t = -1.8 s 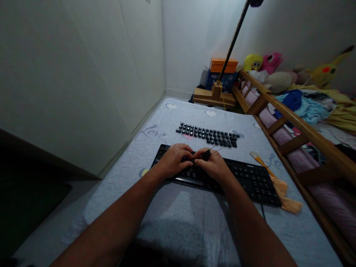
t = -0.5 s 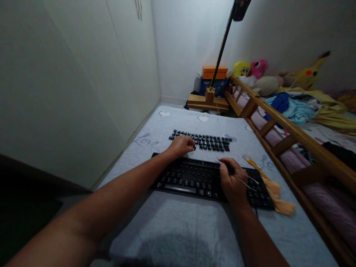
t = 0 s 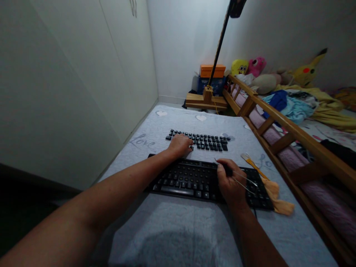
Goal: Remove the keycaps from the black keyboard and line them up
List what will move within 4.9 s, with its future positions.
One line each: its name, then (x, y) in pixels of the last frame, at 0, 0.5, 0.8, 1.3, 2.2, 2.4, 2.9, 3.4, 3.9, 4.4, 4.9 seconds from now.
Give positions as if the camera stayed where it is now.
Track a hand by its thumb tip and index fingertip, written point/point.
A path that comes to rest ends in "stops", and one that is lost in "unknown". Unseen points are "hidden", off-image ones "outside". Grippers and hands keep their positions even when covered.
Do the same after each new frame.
black-handled wire keycap puller: (229, 171) (229, 171) (229, 171) (228, 170) (229, 171) (229, 171) (222, 171) (194, 171) (190, 173) (190, 174) (187, 175)
left hand: (190, 150)/(191, 147) (192, 147)/(192, 146) (193, 147)/(193, 146) (193, 147)/(193, 146) (194, 147)/(193, 146) (194, 147)/(193, 146) (179, 150)/(182, 150) (167, 154)/(170, 153) (163, 154)/(166, 153) stops
right hand: (220, 165)/(217, 163) (221, 165)/(217, 164) (221, 165)/(217, 164) (221, 165)/(217, 163) (221, 165)/(217, 163) (221, 165)/(217, 163) (213, 167)/(210, 166) (186, 175)/(181, 173) (184, 177)/(179, 176) (184, 178)/(179, 177) (181, 178)/(177, 178)

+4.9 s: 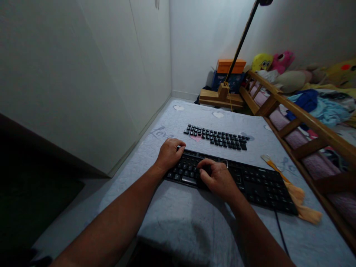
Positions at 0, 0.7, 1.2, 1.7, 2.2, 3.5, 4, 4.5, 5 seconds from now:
black-handled wire keycap puller: (208, 169) (207, 171) (206, 170) (206, 170) (206, 169) (207, 163) (205, 159) (208, 156) (211, 157)
black keycap: hidden hidden hidden hidden hidden hidden hidden (197, 169) (199, 162)
left hand: (183, 147)/(186, 147) (188, 151)/(191, 152) (189, 153)/(192, 154) (189, 154)/(192, 155) (190, 154)/(192, 155) (189, 155)/(192, 155) (189, 156)/(192, 156) (191, 157)/(195, 157) (198, 166)/(200, 163)
right hand: (202, 171)/(198, 170) (200, 172)/(198, 170) (198, 172)/(196, 170) (198, 172)/(197, 170) (199, 172)/(196, 169) (199, 168)/(197, 168) (197, 165)/(197, 166) (199, 163)/(198, 165) (202, 162)/(200, 161)

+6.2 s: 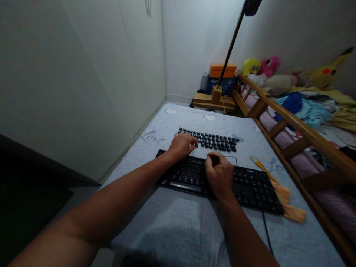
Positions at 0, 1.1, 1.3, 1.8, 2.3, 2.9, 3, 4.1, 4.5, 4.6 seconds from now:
black-handled wire keycap puller: (216, 159) (216, 160) (216, 160) (215, 160) (215, 160) (215, 161) (215, 160) (194, 171) stops
left hand: (194, 147)/(197, 144) (196, 144)/(196, 143) (196, 145)/(195, 144) (197, 144)/(197, 143) (197, 144)/(196, 143) (193, 141)/(193, 141) (188, 141)/(189, 140) (171, 149)/(173, 149) stops
right hand: (210, 158)/(207, 158) (210, 158)/(207, 157) (211, 158)/(207, 157) (210, 158)/(207, 158) (210, 158)/(207, 158) (210, 158)/(206, 156) (209, 159)/(205, 158) (186, 173)/(185, 173) stops

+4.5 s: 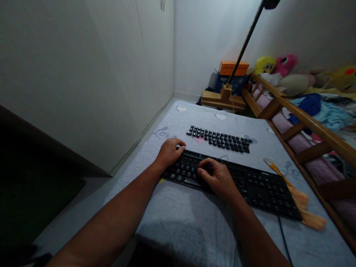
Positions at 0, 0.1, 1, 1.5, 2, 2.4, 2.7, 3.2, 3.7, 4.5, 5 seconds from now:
black-handled wire keycap puller: (209, 168) (208, 168) (208, 170) (206, 169) (206, 170) (205, 170) (204, 170) (203, 168) (203, 161) (203, 156) (208, 155)
left hand: (184, 147)/(186, 147) (184, 147)/(186, 147) (184, 148)/(186, 149) (184, 148)/(186, 149) (184, 148)/(186, 149) (184, 148)/(186, 149) (186, 150)/(188, 150) (186, 151)/(188, 151) (186, 151)/(188, 151) (186, 151)/(188, 151) (193, 159)/(195, 156)
right hand: (199, 171)/(199, 169) (199, 171)/(198, 168) (198, 172)/(197, 169) (196, 171)/(196, 169) (198, 170)/(197, 169) (196, 172)/(196, 169) (196, 172)/(195, 168) (196, 170)/(195, 168) (196, 167)/(195, 167) (195, 164)/(195, 166) (199, 163)/(198, 164)

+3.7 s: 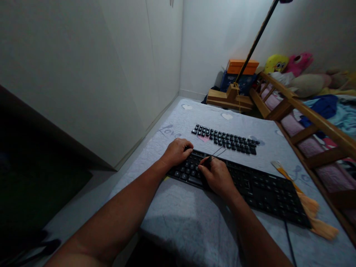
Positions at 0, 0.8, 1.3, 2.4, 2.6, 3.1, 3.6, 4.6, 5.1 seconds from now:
black-handled wire keycap puller: (208, 161) (208, 156) (214, 155) (231, 163) (232, 164) (239, 164) stops
black keycap: hidden (199, 167) (199, 167) (213, 163) (215, 163) (210, 145) (209, 142) (207, 141) (210, 142)
left hand: (191, 150)/(193, 150) (191, 150)/(193, 150) (198, 158)/(201, 155) (210, 166)/(210, 163) (212, 165)/(212, 162) (209, 146)/(209, 144) (206, 143)/(207, 141) (204, 143)/(205, 141) (209, 142)/(209, 139)
right hand: (200, 166)/(200, 166) (200, 164)/(199, 165) (204, 162)/(203, 163) (218, 163)/(217, 164) (221, 163)/(219, 164) (229, 161)/(227, 163) stops

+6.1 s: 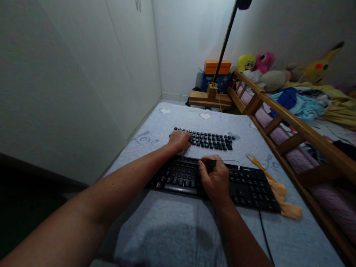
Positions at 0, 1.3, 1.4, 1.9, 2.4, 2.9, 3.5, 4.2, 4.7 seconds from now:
black-handled wire keycap puller: (211, 163) (211, 163) (211, 163) (211, 164) (203, 166) (183, 172) (179, 169) stops
left hand: (189, 144)/(190, 140) (184, 139)/(186, 138) (184, 140)/(186, 139) (181, 137)/(185, 137) (161, 151)/(166, 150) (161, 153)/(166, 153) (159, 153)/(164, 152) (159, 153)/(164, 153) (161, 155)/(166, 155)
right hand: (202, 161)/(201, 163) (201, 162)/(201, 164) (202, 162)/(201, 164) (202, 162)/(201, 164) (191, 167)/(191, 167) (174, 174)/(173, 173) (172, 174)/(170, 172) stops

